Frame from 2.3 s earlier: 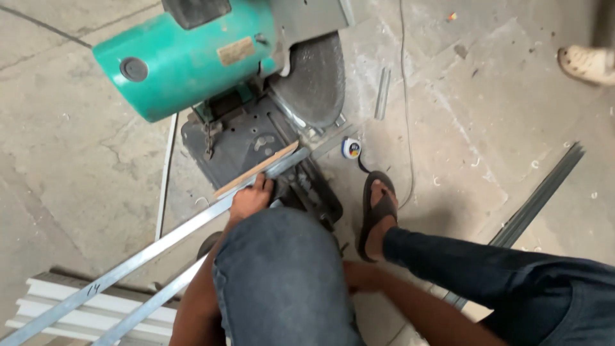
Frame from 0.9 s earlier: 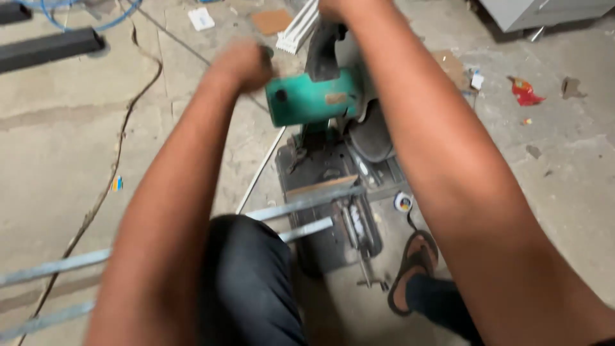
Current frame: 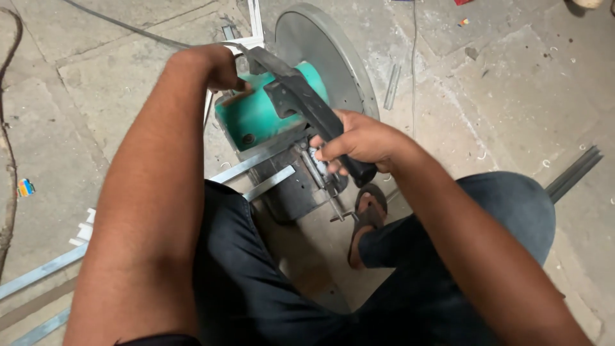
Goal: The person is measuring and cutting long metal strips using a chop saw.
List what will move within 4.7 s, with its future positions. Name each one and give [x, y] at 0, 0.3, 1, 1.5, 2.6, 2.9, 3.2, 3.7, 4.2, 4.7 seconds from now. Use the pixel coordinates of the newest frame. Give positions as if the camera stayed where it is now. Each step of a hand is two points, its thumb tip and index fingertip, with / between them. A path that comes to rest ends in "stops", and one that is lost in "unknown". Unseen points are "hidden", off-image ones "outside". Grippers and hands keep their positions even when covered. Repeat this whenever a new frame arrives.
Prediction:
green chop saw: [293, 111] [289, 114] [289, 109] [293, 111] [294, 112] [294, 110] [293, 111] [291, 119] [291, 123] [286, 116]
left hand: [249, 92]/[227, 82] [249, 91]/[229, 80] [247, 94]/[229, 83] [251, 90]/[234, 85] [256, 94]/[236, 88] [257, 94]/[239, 83] [255, 114]/[240, 108] [251, 133]/[243, 121] [253, 136]/[246, 121] [248, 131]/[243, 117]
right hand: [320, 156]/[313, 135] [304, 158]/[309, 144] [314, 171]/[315, 154] [318, 175]/[312, 151] [314, 164]/[308, 143] [318, 165]/[316, 152] [317, 163]/[316, 151] [315, 173]/[313, 160] [317, 177]/[312, 132] [312, 174]/[313, 163]

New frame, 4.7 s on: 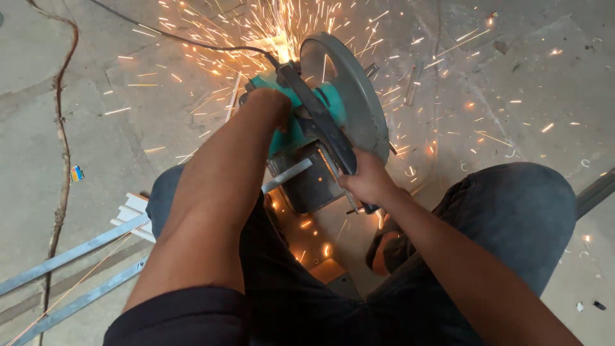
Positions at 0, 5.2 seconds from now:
right hand: [341, 177]/[343, 167] [369, 184]/[371, 197]

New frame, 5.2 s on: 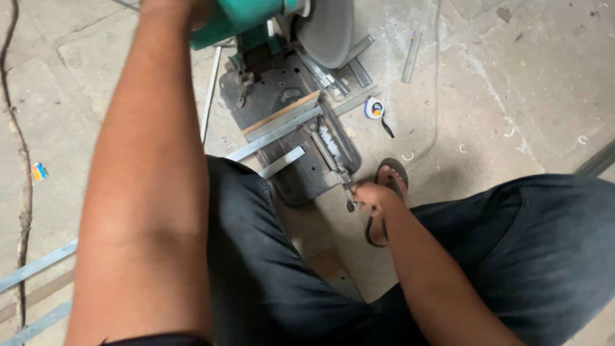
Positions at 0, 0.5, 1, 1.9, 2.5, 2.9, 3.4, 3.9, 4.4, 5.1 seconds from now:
green chop saw: hidden [268, 28] [242, 19] stops
long galvanized metal strip: [67, 251] [67, 251] [106, 216] [41, 202] [94, 180] stops
long galvanized metal strip: [58, 314] [58, 314] [58, 314] [58, 314] [56, 255] [74, 262] [100, 209] [120, 186] [143, 149] [82, 210]
blue and white tape measure: [375, 109] [375, 109] [375, 109] [375, 109] [375, 109] [375, 109] [375, 109] [375, 109] [362, 108] [340, 129]
right hand: [356, 175]/[357, 187] [344, 206]/[353, 209] [371, 217]/[364, 214] [328, 184]/[330, 181] [319, 165]/[327, 166] [303, 161]/[312, 156] [305, 163]/[317, 150] [340, 123]/[342, 127] [357, 115]/[363, 93] [331, 121]/[332, 143]

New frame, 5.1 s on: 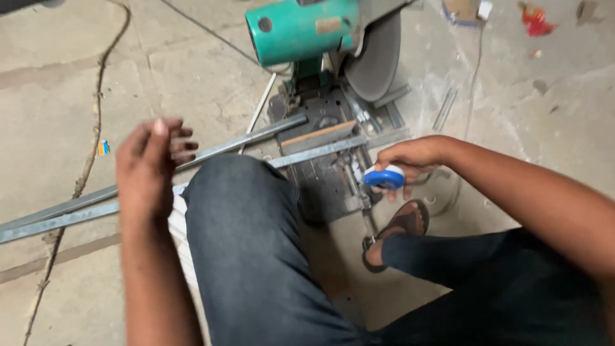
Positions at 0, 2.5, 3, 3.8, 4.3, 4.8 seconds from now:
long galvanized metal strip: [179, 190] [204, 189] [201, 193] [216, 175] [209, 181] [208, 189]
blue and white tape measure: [384, 178] hidden hidden [424, 143] [391, 147] [377, 152]
left hand: [163, 124]/[178, 123] [139, 199]/[150, 200] [145, 199]/[154, 201] [206, 177]/[180, 163] [256, 184]/[244, 166] [277, 182]/[266, 177]

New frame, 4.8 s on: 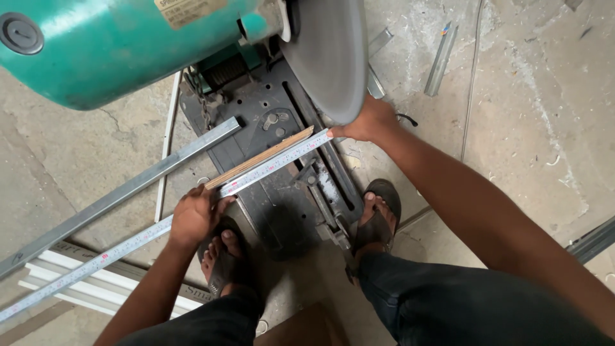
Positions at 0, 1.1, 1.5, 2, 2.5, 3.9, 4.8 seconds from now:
long galvanized metal strip: [139, 238] [128, 227] [126, 229] [136, 226] [135, 226] [141, 236] [143, 237]
blue and white tape measure: [354, 125] [369, 111] [358, 99] [364, 103] [361, 106] [352, 128] [352, 131]
left hand: [230, 200]/[214, 193] [187, 207]/[180, 197] [153, 219]/[142, 216] [137, 226]/[131, 226] [145, 232]/[131, 217] [234, 199]/[211, 190] [228, 201]/[209, 191]
right hand: [330, 137]/[345, 96] [346, 122]/[370, 109] [341, 117]/[365, 103] [346, 121]/[372, 108] [344, 124]/[369, 110] [328, 138]/[347, 116] [327, 139]/[347, 112]

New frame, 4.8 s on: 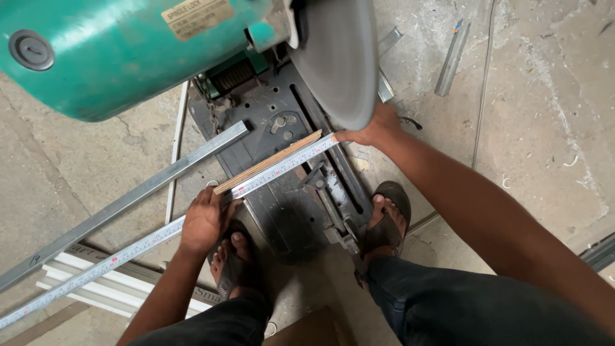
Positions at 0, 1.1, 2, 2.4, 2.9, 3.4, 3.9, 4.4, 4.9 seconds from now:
long galvanized metal strip: [154, 238] [156, 235] [159, 232] [158, 233] [159, 231] stops
left hand: [236, 203]/[218, 193] [248, 187]/[223, 186] [257, 192]/[232, 181] [258, 192]/[233, 182] [258, 191]/[230, 176] [258, 191]/[230, 175] [258, 190]/[229, 173] [253, 178]/[236, 173] [247, 178]/[241, 169]
right hand: [334, 141]/[355, 114] [334, 141]/[351, 109] [338, 138]/[358, 118] [338, 139]/[359, 125] [340, 139]/[354, 121] [337, 137]/[340, 122] [340, 139]/[338, 133] stops

